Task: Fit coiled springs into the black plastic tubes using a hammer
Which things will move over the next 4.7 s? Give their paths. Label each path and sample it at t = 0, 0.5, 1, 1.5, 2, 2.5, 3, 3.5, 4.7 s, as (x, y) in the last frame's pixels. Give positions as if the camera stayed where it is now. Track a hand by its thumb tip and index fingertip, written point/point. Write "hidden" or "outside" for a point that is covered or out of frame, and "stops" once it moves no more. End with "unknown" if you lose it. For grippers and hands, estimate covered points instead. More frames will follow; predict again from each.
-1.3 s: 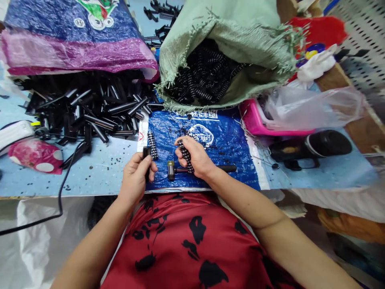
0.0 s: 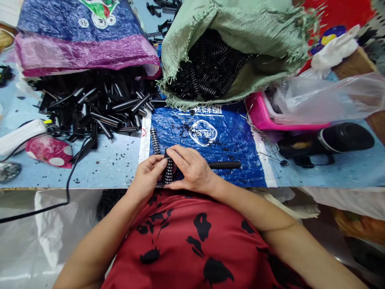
small hammer with black grip: (209, 165) (195, 162) (171, 179) (204, 162) (204, 160) (204, 160) (204, 160) (204, 160) (181, 149)
black plastic tube: (165, 163) (151, 166) (152, 165) hidden hidden hidden hidden hidden hidden
black and silver coiled spring: (170, 169) (151, 169) (153, 166) hidden hidden hidden hidden hidden hidden
black plastic tube: hidden hidden hidden hidden hidden (124, 129) (167, 146) (163, 151) (153, 149)
black and silver coiled spring: (155, 141) (155, 141) (155, 141) (155, 141) (153, 135) (179, 147) (176, 143) (169, 162) hidden
left hand: (171, 160)/(168, 159) (156, 171)/(150, 167) (158, 172)/(148, 170) (127, 175)/(126, 173) (127, 132)/(130, 131) (130, 131)/(129, 128) (182, 150)/(175, 149) (161, 145)/(168, 152) (165, 156)/(156, 153)
right hand: (165, 189)/(165, 151) (198, 167)/(194, 163) (170, 185)/(170, 180) (178, 154)/(181, 145) (152, 135)/(154, 136) (178, 120)/(171, 135) (180, 135)/(171, 128) (168, 181)/(173, 139) (182, 154)/(179, 152)

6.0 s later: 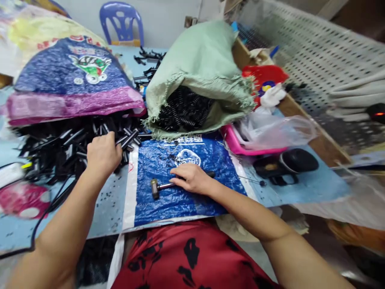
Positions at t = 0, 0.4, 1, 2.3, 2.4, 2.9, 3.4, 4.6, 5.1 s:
small hammer with black grip: (179, 182) (199, 174) (199, 174) (199, 174) (199, 174) (199, 174) (189, 178) (173, 186) (175, 183)
black plastic tube: hidden (124, 156) (90, 154) (158, 174) (157, 172) (164, 178) (142, 180) hidden hidden
black and silver coiled spring: hidden hidden (197, 140) (167, 172) (169, 176) (167, 185) (143, 182) hidden hidden
left hand: (123, 147)/(121, 143) (125, 156)/(123, 155) (101, 161)/(92, 150) (169, 174)/(165, 176) (160, 170)/(164, 174) (165, 174)/(167, 176) (148, 180)/(144, 178) (115, 170)/(108, 173) (105, 177)/(103, 174)
right hand: (174, 179)/(173, 174) (190, 121)/(188, 118) (199, 142)/(197, 136) (169, 198)/(172, 158) (168, 199)/(171, 161) (166, 205)/(167, 166) (184, 180)/(180, 178) (173, 168)/(171, 166) (202, 117)/(208, 106)

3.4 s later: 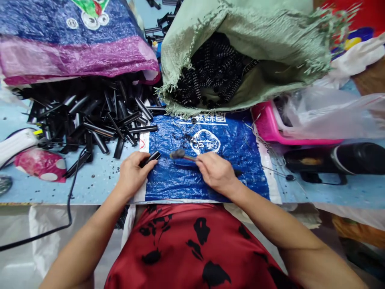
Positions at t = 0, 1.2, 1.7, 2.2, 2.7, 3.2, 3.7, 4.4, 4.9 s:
small hammer with black grip: (202, 162) (183, 169) (185, 166) (185, 166) (185, 166) (185, 166) (185, 166) (198, 150) (183, 175)
black plastic tube: hidden hidden (103, 151) (113, 146) (163, 157) (162, 157) (169, 161) (161, 157) (160, 158)
black and silver coiled spring: hidden hidden hidden (200, 146) (186, 154) (173, 161) (172, 170) (162, 159) (162, 159)
left hand: (157, 161)/(152, 158) (121, 146)/(114, 148) (111, 152)/(109, 150) (130, 151)/(123, 144) (179, 159)/(172, 155) (164, 153)/(169, 157) (175, 159)/(171, 157) (166, 164)/(159, 160) (167, 163)/(157, 160)
right hand: (197, 165)/(192, 161) (186, 151)/(183, 147) (226, 88)/(238, 73) (205, 126)/(189, 138) (191, 132)/(175, 142) (172, 184)/(178, 144) (169, 185)/(175, 148) (192, 155)/(187, 151) (176, 179)/(174, 176)

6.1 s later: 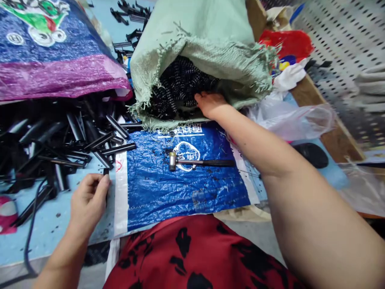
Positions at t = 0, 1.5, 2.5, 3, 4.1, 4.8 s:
small hammer with black grip: (202, 162) (202, 162) (187, 173) (165, 203) (195, 169) (193, 166)
black plastic tube: (106, 177) (151, 182) (140, 181) (141, 182) (80, 279) hidden
black and silver coiled spring: hidden (161, 197) (142, 183) (142, 183) (80, 284) hidden
left hand: (114, 177)/(108, 181) (149, 180)/(158, 184) (148, 186)/(140, 183) (148, 185)/(136, 184) unknown
right hand: (199, 105)/(197, 100) (159, 218)/(161, 179) (189, 175)/(181, 168) (157, 211)/(156, 205) (181, 171)/(181, 167) (173, 106)/(175, 96)

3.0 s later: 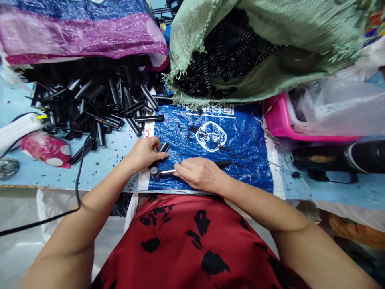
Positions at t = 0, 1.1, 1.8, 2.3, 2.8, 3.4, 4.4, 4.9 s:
small hammer with black grip: (185, 169) (220, 145) (219, 141) (219, 141) (219, 141) (219, 141) (206, 139) (179, 162)
black plastic tube: (162, 150) (111, 209) hidden hidden hidden hidden hidden hidden
black and silver coiled spring: (164, 152) (111, 211) hidden hidden hidden hidden hidden hidden
black plastic tube: hidden hidden (142, 123) (164, 140) (186, 138) (180, 141) (160, 147) (160, 146)
black and silver coiled spring: hidden hidden (208, 62) (212, 129) (197, 133) (183, 153) (161, 148) (161, 147)
right hand: (177, 174)/(176, 171) (203, 146)/(204, 144) (206, 78)/(209, 67) (214, 106)/(197, 121) (207, 121)/(185, 119) (179, 173)/(184, 137) (205, 144)/(199, 139) (174, 166)/(173, 161)

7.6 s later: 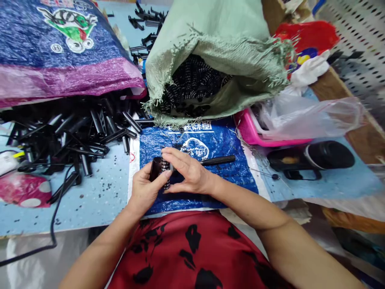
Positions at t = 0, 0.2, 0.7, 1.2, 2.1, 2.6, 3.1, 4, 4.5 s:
small hammer with black grip: (204, 163) (204, 163) (204, 163) (204, 163) (180, 170) (181, 178) (197, 158) stops
black plastic tube: (155, 169) (157, 168) (158, 171) (163, 172) (146, 171) (144, 172) hidden hidden hidden
black and silver coiled spring: (165, 171) (163, 180) (163, 180) (165, 180) (152, 175) (146, 173) hidden hidden hidden
black plastic tube: hidden hidden hidden hidden hidden hidden hidden (113, 166) (156, 165)
black and silver coiled spring: hidden hidden hidden hidden hidden hidden hidden (178, 112) (190, 155)
left hand: (168, 170)/(165, 168) (153, 163)/(163, 168) (161, 171)/(160, 166) (166, 168)/(164, 166) (156, 175)/(148, 173) (145, 182)/(135, 183) (119, 143)/(117, 141) (120, 155)/(118, 155) (163, 162)/(163, 164)
right hand: (168, 195)/(167, 154) (163, 200)/(163, 161) (164, 200)/(165, 161) (166, 198)/(167, 162) (175, 171)/(175, 169) (180, 183)/(175, 178) (177, 138)/(175, 138) (176, 124)/(178, 117) (194, 135)/(182, 145)

